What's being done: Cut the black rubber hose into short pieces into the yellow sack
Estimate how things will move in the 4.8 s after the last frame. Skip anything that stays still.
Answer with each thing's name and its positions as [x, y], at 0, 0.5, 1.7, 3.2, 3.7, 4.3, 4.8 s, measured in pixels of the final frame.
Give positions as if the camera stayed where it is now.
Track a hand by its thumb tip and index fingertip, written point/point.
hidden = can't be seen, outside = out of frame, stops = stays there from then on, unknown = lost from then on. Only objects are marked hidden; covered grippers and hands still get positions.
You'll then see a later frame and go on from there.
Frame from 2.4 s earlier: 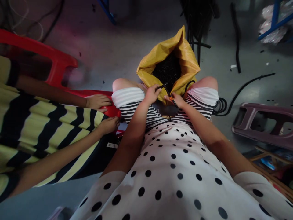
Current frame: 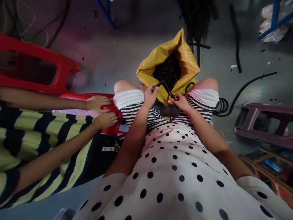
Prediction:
long black rubber hose: [158, 85] [161, 89] [163, 92] [158, 85] [162, 88] [162, 91] [162, 91]
left hand: [158, 86]/[158, 87] [161, 90]/[161, 90] [162, 94]/[164, 93] [157, 88]/[158, 86] [161, 91]/[162, 91] stops

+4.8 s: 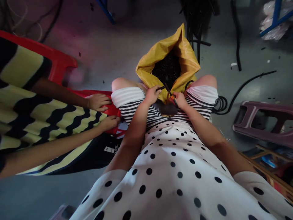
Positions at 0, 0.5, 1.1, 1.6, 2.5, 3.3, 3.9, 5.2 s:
orange-handled scissors: [172, 95] [179, 89] [170, 95] [170, 96] [174, 91] [170, 94] [170, 96] [171, 97]
long black rubber hose: [161, 89] [168, 92] [162, 87] [162, 88] [167, 96] [159, 84] [162, 89] [163, 93]
left hand: [160, 91]/[162, 88] [165, 95]/[165, 94] [162, 89]/[162, 90] [162, 91]/[163, 91] [169, 100]/[169, 98] [161, 84]/[159, 85] [162, 92]/[163, 90] [164, 95]/[164, 94]
right hand: [166, 98]/[174, 99] [169, 88]/[177, 90] [163, 97]/[172, 99] [165, 99]/[173, 100] [166, 93]/[174, 93] [164, 97]/[173, 98] [163, 97]/[173, 100] [163, 98]/[172, 100]

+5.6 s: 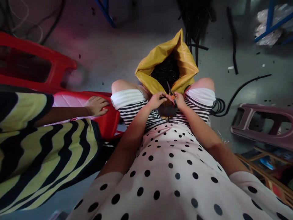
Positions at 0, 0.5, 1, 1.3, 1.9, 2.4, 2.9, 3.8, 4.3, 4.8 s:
orange-handled scissors: [171, 94] [175, 93] [169, 99] [171, 98] [173, 94] [181, 89] [174, 95] [170, 97] stops
long black rubber hose: [164, 97] [161, 85] [161, 89] [163, 92] [165, 98] [174, 105] [152, 77] [161, 91] stops
left hand: [167, 100]/[166, 98] [160, 88]/[160, 91] [161, 91]/[161, 92] [163, 94]/[164, 94] [167, 100]/[167, 99] [173, 111]/[170, 114] [146, 80]/[145, 87] [159, 94]/[160, 92] [161, 91]/[160, 91] [161, 92]/[160, 91]
right hand: [164, 96]/[172, 98] [167, 92]/[175, 96] [162, 99]/[171, 101] [163, 99]/[172, 102] [165, 95]/[173, 97] [175, 90]/[179, 95] [166, 98]/[172, 99] [163, 100]/[171, 101] [164, 99]/[170, 101] [163, 100]/[173, 101]

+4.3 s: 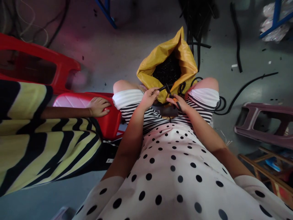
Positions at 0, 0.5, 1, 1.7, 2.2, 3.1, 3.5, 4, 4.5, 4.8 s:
long black rubber hose: [162, 89] [162, 90] [162, 90] [162, 90] [160, 91] [160, 85] [162, 87] [164, 93] [165, 94] [163, 91]

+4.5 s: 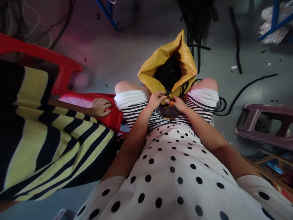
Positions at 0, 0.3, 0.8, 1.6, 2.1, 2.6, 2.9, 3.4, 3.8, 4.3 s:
orange-handled scissors: [171, 101] [171, 101] [176, 93] [171, 98] [172, 100] [175, 95] [183, 90] [171, 98] stops
long black rubber hose: [165, 95] [163, 92] [168, 101] [162, 88] [164, 92] [167, 97] [172, 93] [162, 88] [163, 92] [164, 91]
left hand: [166, 97]/[164, 95] [165, 94]/[162, 93] [172, 103]/[171, 100] [163, 89]/[160, 91] [165, 94]/[165, 94] [170, 99]/[168, 98] [170, 96]/[166, 96] [162, 88]/[159, 92] [165, 93]/[164, 92] [163, 93]/[163, 93]
right hand: [162, 102]/[172, 103] [163, 102]/[172, 102] [167, 94]/[175, 95] [164, 100]/[173, 101] [164, 101]/[174, 103] [165, 97]/[174, 99] [173, 88]/[178, 93] [164, 101]/[173, 101] stops

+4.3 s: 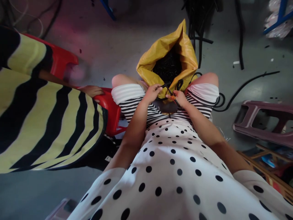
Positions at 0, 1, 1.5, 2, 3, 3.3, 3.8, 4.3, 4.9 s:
orange-handled scissors: [172, 95] [179, 87] [178, 87] [179, 87] [172, 93] [170, 93] [171, 94] [176, 87] [172, 93]
long black rubber hose: [163, 86] [171, 95] [170, 96] [171, 95] [161, 82] [161, 82] [162, 86] [168, 92] [161, 82]
right hand: [163, 95]/[174, 97] [170, 88]/[177, 89] [168, 88]/[177, 90] [170, 90]/[177, 90] [164, 94]/[173, 96] [162, 96]/[172, 96] [163, 94]/[172, 98] [166, 89]/[173, 92] [163, 97]/[173, 97]

